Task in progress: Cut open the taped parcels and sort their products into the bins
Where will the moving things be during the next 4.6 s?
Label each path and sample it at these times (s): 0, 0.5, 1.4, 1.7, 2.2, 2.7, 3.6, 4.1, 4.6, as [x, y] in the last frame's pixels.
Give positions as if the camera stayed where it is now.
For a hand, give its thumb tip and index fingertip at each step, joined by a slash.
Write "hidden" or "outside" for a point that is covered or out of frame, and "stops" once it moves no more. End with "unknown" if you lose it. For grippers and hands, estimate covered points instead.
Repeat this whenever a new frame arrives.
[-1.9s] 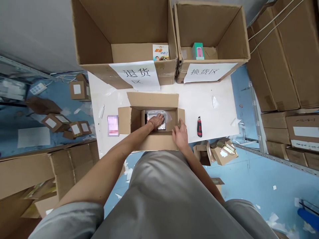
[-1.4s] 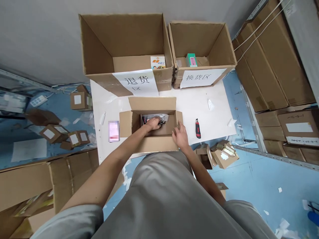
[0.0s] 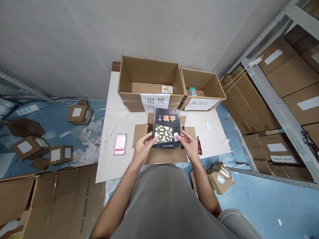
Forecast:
opened cardboard box with wrapping inside: [160, 145] [160, 145] [160, 145] [160, 145] [160, 145] [164, 137] [166, 138] [192, 148] [269, 188]
black crossword book: [167, 128] [170, 127] [184, 131] [194, 120] [202, 91] [202, 91] hidden hidden hidden
left hand: [158, 137]/[158, 132] [171, 144]/[170, 136] [183, 129]/[179, 126] [197, 115]/[193, 111] [173, 115]/[167, 112] [146, 144]/[137, 143] [154, 148]/[152, 140] [175, 159]/[173, 149] [242, 184]/[243, 174]
right hand: [177, 136]/[178, 129] [169, 133]/[169, 130] [195, 132]/[192, 127] [206, 122]/[203, 116] [203, 119]/[201, 118] [187, 143]/[191, 137] [181, 148]/[182, 146] [209, 169]/[208, 163] unknown

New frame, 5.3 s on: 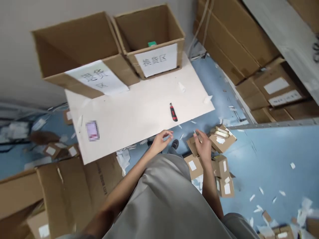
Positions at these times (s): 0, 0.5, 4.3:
left hand: [174, 137]/[172, 137] [113, 154]/[117, 155] [93, 160]/[98, 164]
right hand: [195, 135]/[194, 131] [141, 137]/[142, 134] unknown

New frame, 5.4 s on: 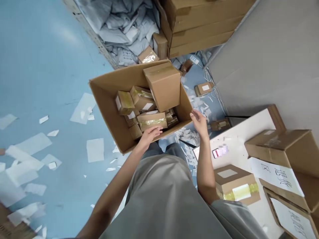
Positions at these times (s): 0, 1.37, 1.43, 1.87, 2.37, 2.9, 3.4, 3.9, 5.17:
large plain taped parcel: [163, 85] [155, 96] [156, 95] [203, 91] outside [281, 238] [268, 223] [262, 217] [262, 217]
left hand: [163, 128]/[162, 128] [143, 106]/[142, 101] [141, 103]/[139, 98] [187, 124]/[171, 90] outside/[302, 223] outside/[246, 234] [250, 233]/[243, 219] [207, 171]/[202, 163] [146, 121]/[143, 120]
right hand: [190, 113]/[190, 110] [169, 96]/[173, 95] [170, 96]/[175, 95] [235, 128]/[246, 116] outside outside [248, 228]/[249, 227] [220, 180]/[218, 175] [159, 121]/[162, 121]

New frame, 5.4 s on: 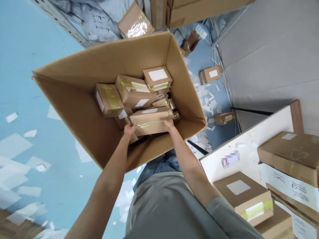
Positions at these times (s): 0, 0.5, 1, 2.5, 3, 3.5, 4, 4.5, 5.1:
small parcel with yellow tape over a white label: [244, 198] [244, 198] [244, 198] [252, 230] outside outside outside [275, 226] [277, 213]
large plain taped parcel: [276, 222] [276, 222] [276, 222] [276, 230] outside stops
long yellow-taped parcel with side labels: [150, 121] [187, 111] outside [283, 223] outside outside [304, 230] [270, 213] [270, 198]
left hand: [140, 125]/[137, 123] [158, 146]/[153, 147] [242, 214]/[244, 215] [272, 229]/[260, 216] unknown

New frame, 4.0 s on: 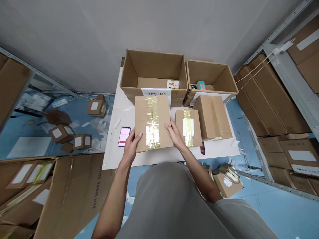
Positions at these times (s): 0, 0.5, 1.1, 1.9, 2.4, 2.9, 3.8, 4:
small parcel with yellow tape over a white label: [188, 127] [190, 127] [189, 116] stops
long yellow-taped parcel with side labels: [153, 123] [166, 131] [167, 119] [163, 134] [149, 147] [151, 146] [153, 144] [153, 143]
left hand: [143, 132]/[141, 126] [161, 139]/[157, 131] [164, 129]/[157, 125] [158, 147]/[160, 151] [130, 149]/[130, 147] [134, 161]/[134, 155] [134, 161]/[134, 158] [131, 161]/[133, 157]
right hand: [166, 123]/[168, 114] [181, 143]/[181, 135] [186, 133]/[183, 127] [170, 122]/[168, 116] [166, 155]/[168, 148] unknown

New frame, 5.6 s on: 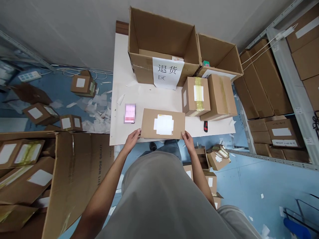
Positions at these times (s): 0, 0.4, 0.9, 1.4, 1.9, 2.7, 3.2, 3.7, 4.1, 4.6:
small parcel with yellow tape over a white label: [196, 96] [196, 96] [196, 96] [196, 96] [196, 96] [196, 96] [196, 96] [195, 95] [189, 94] [184, 92]
large plain taped parcel: [221, 96] [221, 96] [221, 96] [221, 96] [221, 96] [221, 96] [221, 96] [219, 97] [213, 94] [199, 96]
long yellow-taped parcel with side labels: [163, 124] [170, 123] [176, 122] [158, 122] [153, 118] [160, 126] [157, 126] [152, 125] [152, 125] [155, 125]
left hand: [142, 129]/[143, 130] [148, 135]/[153, 135] [168, 141]/[168, 136] [138, 132]/[137, 134] [131, 133]/[129, 135] [141, 130]/[139, 126] [148, 118]/[146, 112] [193, 104]/[190, 104] [186, 105]/[183, 104] [174, 111]/[166, 107]

